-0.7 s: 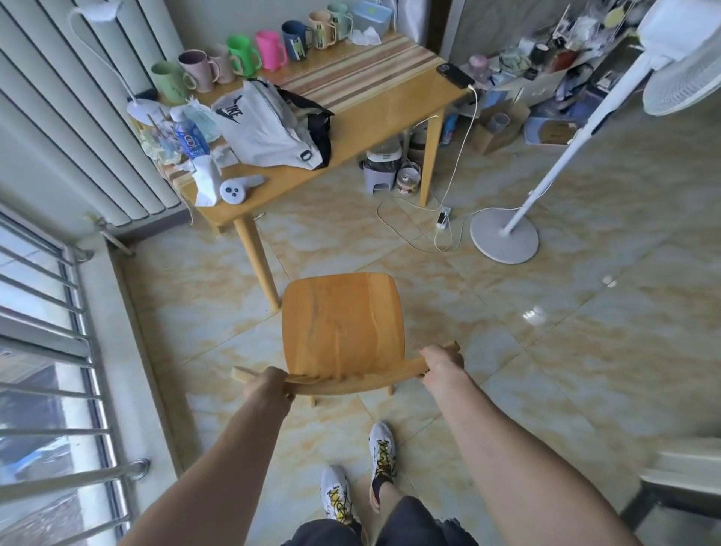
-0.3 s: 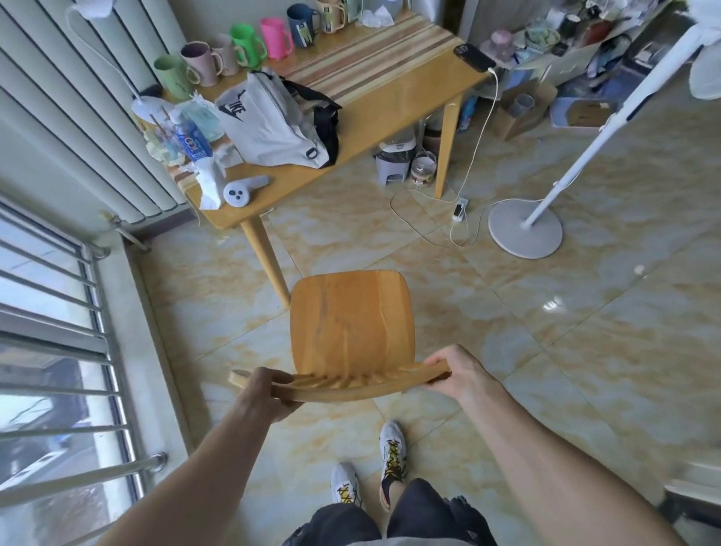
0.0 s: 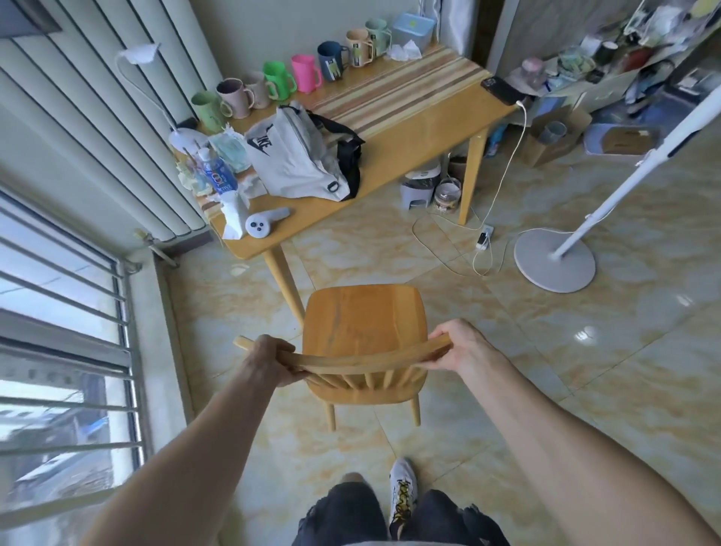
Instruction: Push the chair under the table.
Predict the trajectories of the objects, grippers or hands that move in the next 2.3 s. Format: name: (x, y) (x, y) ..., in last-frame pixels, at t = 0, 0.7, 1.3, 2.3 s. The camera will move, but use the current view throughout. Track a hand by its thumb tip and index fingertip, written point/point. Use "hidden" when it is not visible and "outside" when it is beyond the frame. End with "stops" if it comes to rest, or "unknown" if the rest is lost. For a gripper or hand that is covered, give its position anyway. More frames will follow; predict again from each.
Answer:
wooden chair: (364, 343) (350, 215) (377, 165) (390, 162)
left hand: (293, 363)/(292, 360) (309, 204)/(306, 206) (348, 177)/(345, 177) (360, 168)/(358, 187)
right hand: (433, 349)/(432, 335) (415, 185)/(417, 182) (424, 142)/(424, 136) (406, 129)/(418, 159)

